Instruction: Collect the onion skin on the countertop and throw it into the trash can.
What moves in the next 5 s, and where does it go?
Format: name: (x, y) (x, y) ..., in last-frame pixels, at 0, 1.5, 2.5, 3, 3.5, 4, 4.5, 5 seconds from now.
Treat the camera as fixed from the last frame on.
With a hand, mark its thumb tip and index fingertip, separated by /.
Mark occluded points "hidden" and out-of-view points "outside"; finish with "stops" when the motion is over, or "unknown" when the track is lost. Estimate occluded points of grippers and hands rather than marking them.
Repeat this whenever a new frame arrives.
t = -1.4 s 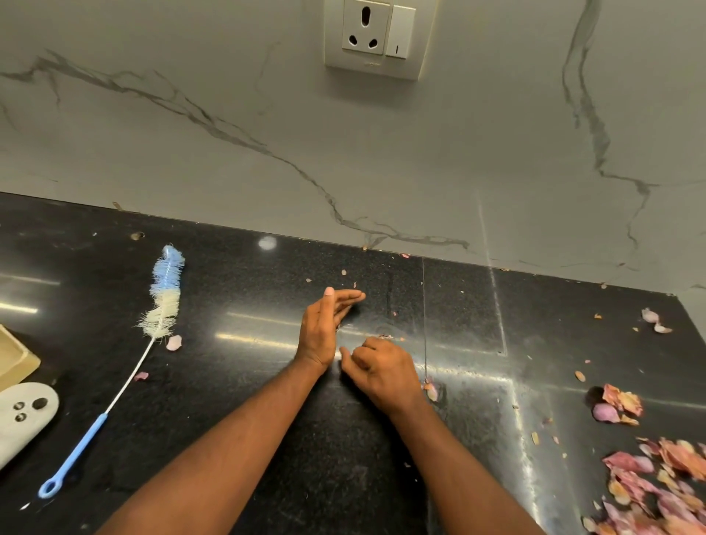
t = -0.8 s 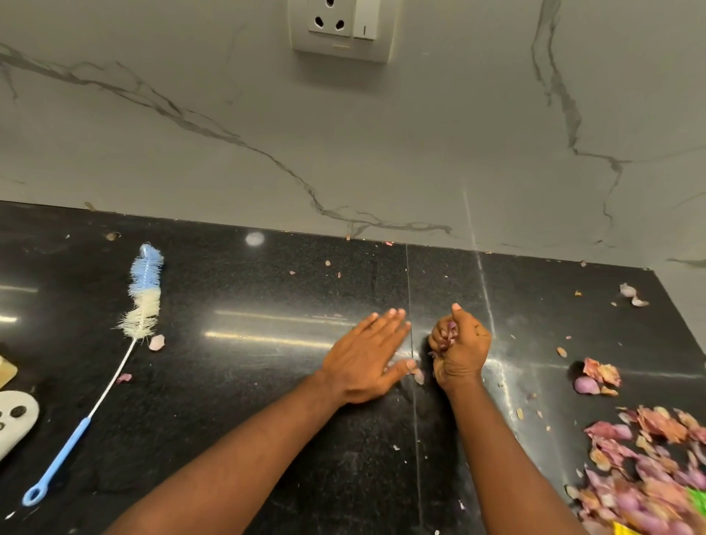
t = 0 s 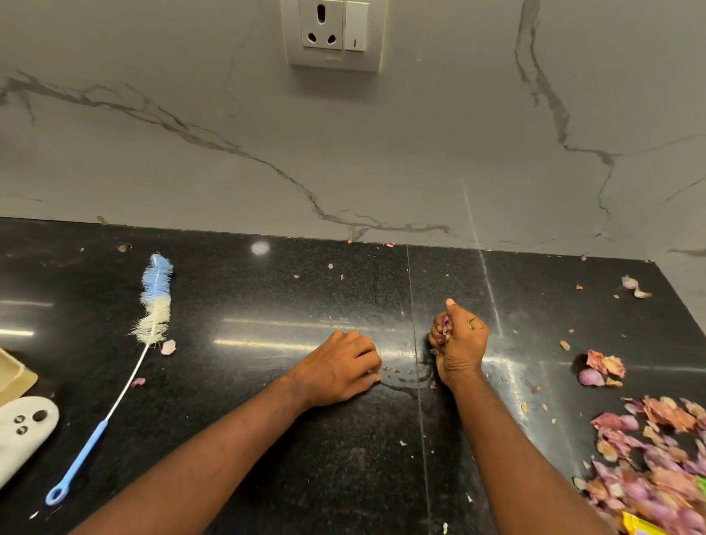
handful of onion skins: (442, 327) (202, 476) outside outside outside outside outside hidden
left hand: (380, 372)/(371, 366) (145, 501)/(160, 512) outside outside outside outside outside outside
right hand: (444, 304)/(447, 331) (170, 458)/(155, 496) outside unknown

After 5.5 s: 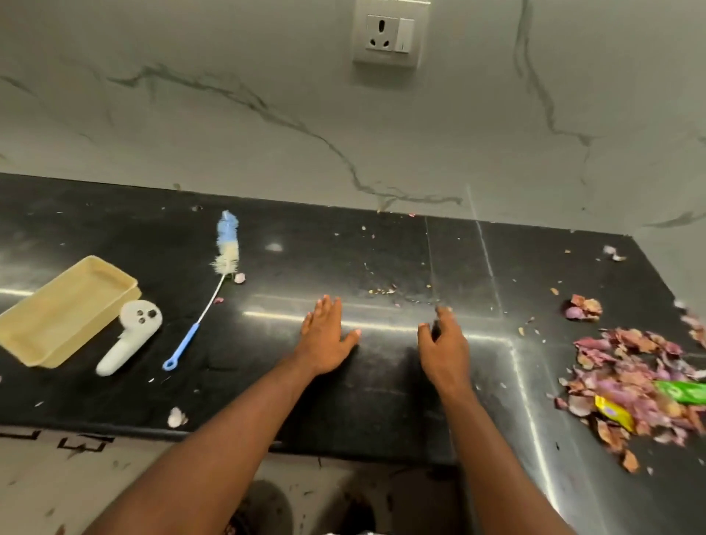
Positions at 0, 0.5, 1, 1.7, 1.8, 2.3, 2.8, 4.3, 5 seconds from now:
left hand: (357, 328)/(334, 296) (359, 303)/(335, 273) (358, 304)/(337, 268) (341, 313)/(329, 281) (344, 313)/(328, 282) (400, 301)/(371, 290) (455, 322)/(432, 288) (642, 326)/(651, 333) (601, 289)/(589, 268)
right hand: (424, 326)/(437, 310) (367, 274)/(390, 256) (400, 299)/(391, 293) (465, 339)/(452, 350) (520, 355)/(497, 362) (598, 436)/(613, 423) (553, 397)/(574, 371) (620, 376)/(624, 352) (617, 370)/(624, 368)

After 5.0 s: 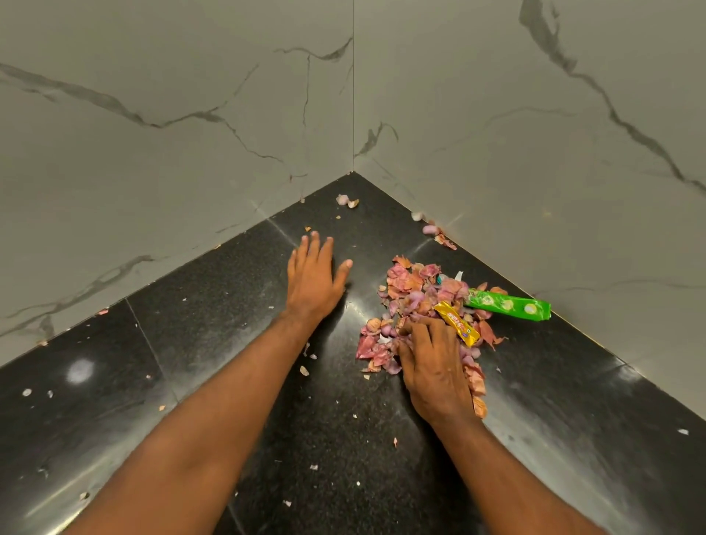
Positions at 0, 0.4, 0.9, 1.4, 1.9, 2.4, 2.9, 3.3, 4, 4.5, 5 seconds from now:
pile of onion skins with green and yellow wrappers: (425, 309) (422, 309) (425, 315) (422, 321) (431, 328) (422, 331) (426, 341) (439, 349) (400, 373) (209, 481) outside
left hand: (348, 262)/(330, 241) (364, 238)/(368, 237) (391, 195)/(399, 209) (425, 214)/(435, 236) (459, 256)/(466, 282) (403, 266)/(410, 256) (404, 281)/(417, 274) (440, 313)/(445, 298) (399, 364)/(410, 352) (163, 521)/(188, 484) outside
right hand: (401, 343)/(406, 333) (406, 342)/(420, 310) (406, 338)/(418, 310) (404, 337)/(416, 310) (415, 341)/(418, 309) (483, 279)/(479, 268) (511, 313)/(496, 300) (469, 332)/(479, 306) (414, 370)/(415, 344) (182, 512)/(173, 477) outside

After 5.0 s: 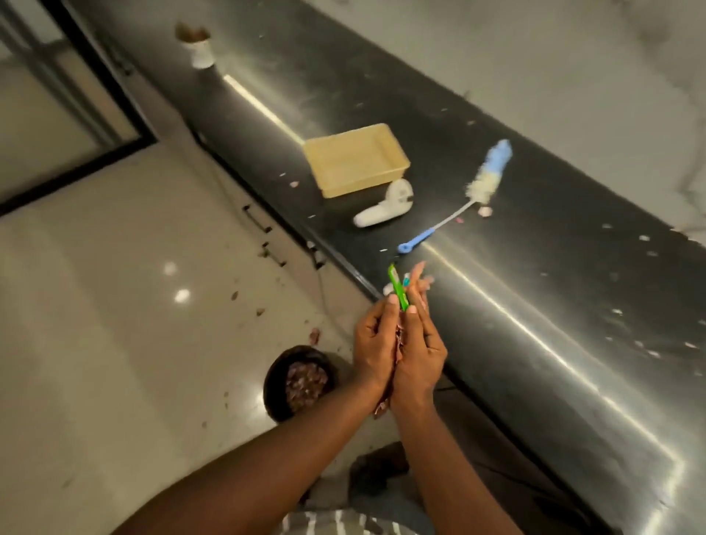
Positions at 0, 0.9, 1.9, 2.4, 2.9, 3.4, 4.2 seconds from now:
pile of onion skins with green and yellow wrappers: (400, 314) (306, 387) (306, 395) stops
left hand: (399, 304)/(420, 300) (246, 361)/(274, 370) (282, 337)/(287, 352) (354, 400)/(369, 380) (662, 511)/(665, 496) (644, 522)/outside (639, 523)/outside
right hand: (407, 310)/(408, 290) (298, 371)/(301, 384) (312, 343)/(293, 349) (485, 373)/(463, 360) outside outside outside

